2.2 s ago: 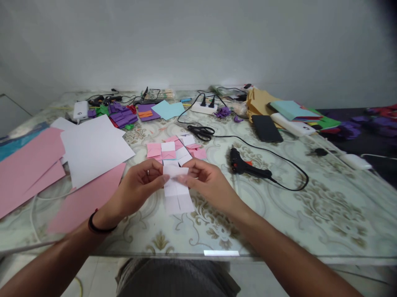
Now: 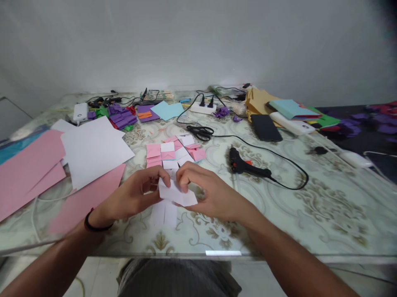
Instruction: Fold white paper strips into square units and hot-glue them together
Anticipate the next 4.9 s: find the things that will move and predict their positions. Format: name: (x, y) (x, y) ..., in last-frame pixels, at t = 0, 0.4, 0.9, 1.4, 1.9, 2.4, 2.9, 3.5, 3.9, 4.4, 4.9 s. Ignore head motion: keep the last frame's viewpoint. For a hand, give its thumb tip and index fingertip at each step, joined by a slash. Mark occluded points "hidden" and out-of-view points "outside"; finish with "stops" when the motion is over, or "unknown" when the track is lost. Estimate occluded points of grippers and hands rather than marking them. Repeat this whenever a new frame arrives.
folded white paper strip: (171, 195) (174, 202) (182, 207) (180, 200) (172, 186) (176, 187) (169, 196) (171, 186) (168, 187) (169, 189) (172, 186)
left hand: (171, 192)/(169, 189) (172, 197)/(179, 188) (173, 201)/(168, 191) (173, 193)/(156, 190) (173, 181)/(168, 175) (173, 181)/(174, 182) (173, 184)/(171, 193) (171, 176)/(163, 186) (173, 180)/(176, 184) (173, 180)/(174, 189) (174, 182)/(177, 191)
right hand: (178, 202)/(187, 196) (176, 187)/(189, 189) (178, 185)/(186, 190) (180, 178)/(184, 183) (185, 171)/(188, 177) (183, 176)/(188, 170) (185, 182)/(183, 183) (177, 184)/(178, 165) (187, 170)/(182, 161) (174, 186)/(179, 174) (176, 181)/(183, 169)

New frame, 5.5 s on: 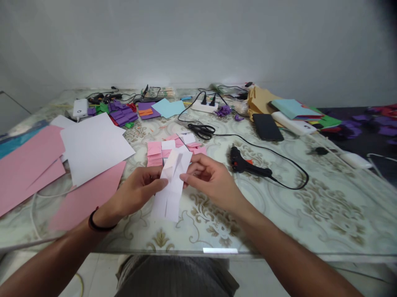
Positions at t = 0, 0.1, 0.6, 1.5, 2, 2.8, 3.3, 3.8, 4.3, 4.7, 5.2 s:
folded white paper strip: (172, 183) (172, 183) (171, 182) (174, 185) (175, 185) (177, 185) (174, 183) (174, 190) (169, 193) (171, 185) (165, 178)
left hand: (171, 179)/(164, 192) (173, 180)/(167, 192) (171, 179)/(173, 185) (170, 187)/(167, 194) (171, 188)/(169, 193) (170, 188)/(169, 196) (170, 178)/(169, 185) (171, 187)/(168, 192) (170, 191)/(162, 199) (170, 186)/(172, 190) (169, 176)/(168, 190)
right hand: (178, 178)/(185, 166) (178, 178)/(185, 166) (178, 178)/(181, 161) (182, 184)/(177, 188) (178, 186)/(169, 180) (181, 181)/(175, 183) (181, 196)/(172, 168) (180, 181)/(173, 173) (174, 186)/(177, 186) (176, 178)/(176, 182) (176, 178)/(171, 167)

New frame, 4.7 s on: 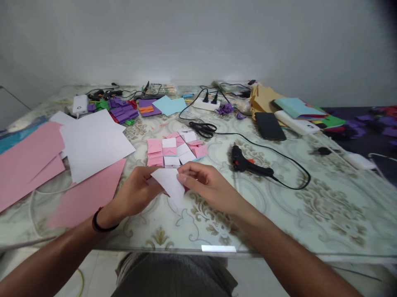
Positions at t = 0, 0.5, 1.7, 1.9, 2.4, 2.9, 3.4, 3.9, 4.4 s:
folded white paper strip: (171, 183) (165, 176) (168, 181) (172, 182) (167, 177) (173, 181) (174, 181) (174, 180) (174, 184)
left hand: (170, 184)/(172, 188) (169, 174)/(168, 188) (167, 169)/(163, 186) (171, 171)/(168, 187) (171, 173)/(164, 181) (175, 188)/(179, 180) (172, 168)/(166, 179) (165, 163)/(165, 178) (167, 167)/(164, 177)
right hand: (177, 176)/(176, 180) (176, 176)/(172, 165) (177, 174)/(176, 160) (178, 174)/(177, 161) (179, 187)/(173, 159) (181, 170)/(185, 175) (177, 175)/(184, 175) (181, 170)/(187, 175) (180, 170)/(182, 175)

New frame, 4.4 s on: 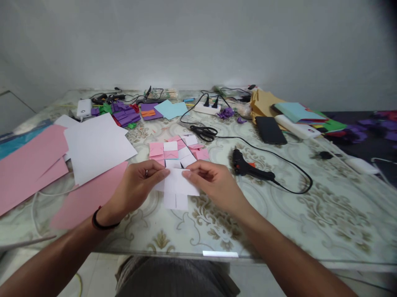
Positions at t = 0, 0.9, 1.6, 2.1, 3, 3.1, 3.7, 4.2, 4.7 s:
folded white paper strip: (176, 186) (187, 187) (177, 185) (179, 193) (177, 182) (172, 174) (178, 169) (180, 170) (173, 170)
left hand: (170, 170)/(166, 180) (170, 174)/(181, 169) (174, 178)/(170, 170) (177, 178)/(175, 180) (172, 172)/(166, 182) (166, 165)/(163, 174) (171, 174)/(165, 173) (178, 181)/(170, 173) (176, 180)/(172, 170)
right hand: (182, 173)/(184, 178) (187, 170)/(181, 169) (188, 172)/(180, 171) (182, 177)/(183, 176) (178, 188)/(178, 164) (176, 196)/(172, 176) (181, 180)/(185, 179) (180, 179)/(186, 164) (175, 182)/(183, 188)

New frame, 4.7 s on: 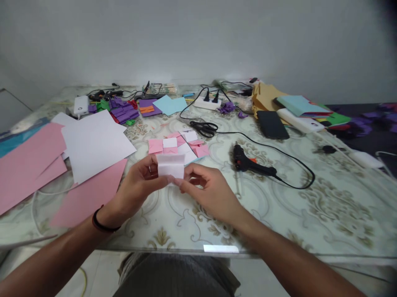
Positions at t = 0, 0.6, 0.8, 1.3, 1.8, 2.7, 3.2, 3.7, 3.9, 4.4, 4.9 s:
folded white paper strip: (171, 167) (171, 178) (173, 183) (175, 185) (178, 187) (167, 182) (166, 178) (170, 186) (171, 193) (171, 203) (167, 179)
left hand: (175, 178)/(170, 168) (172, 172)/(174, 177) (174, 175)/(174, 175) (175, 179)/(174, 185) (177, 182)/(173, 191) (171, 172)/(154, 189) (170, 171)/(166, 185) (173, 179)/(160, 193) (177, 185)/(155, 197) (177, 194)/(153, 198) (163, 163)/(156, 185)
right hand: (173, 179)/(182, 185) (182, 173)/(180, 178) (182, 177)/(181, 183) (176, 178)/(181, 187) (178, 177)/(181, 189) (180, 174)/(179, 162) (178, 181)/(173, 175) (182, 171)/(185, 190) (176, 180)/(175, 183) (176, 182)/(178, 192) (177, 188)/(172, 167)

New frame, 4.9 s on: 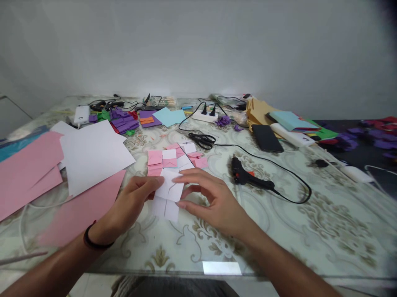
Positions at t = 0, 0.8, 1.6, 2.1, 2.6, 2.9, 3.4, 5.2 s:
folded white paper strip: (168, 194) (167, 201) (185, 198) (178, 200) (177, 204) (177, 203) (176, 204) (181, 199)
left hand: (164, 177)/(157, 200) (168, 181)/(164, 196) (175, 199)/(180, 182) (168, 187)/(171, 182) (172, 191)/(171, 192) (173, 187)/(163, 195) (177, 189)/(160, 194) (172, 186)/(169, 201)
right hand: (178, 204)/(174, 182) (178, 211)/(173, 192) (185, 184)/(180, 185) (184, 189)/(184, 183) (183, 191)/(188, 197) (180, 189)/(195, 196) (179, 190)/(190, 176) (178, 185)/(196, 202)

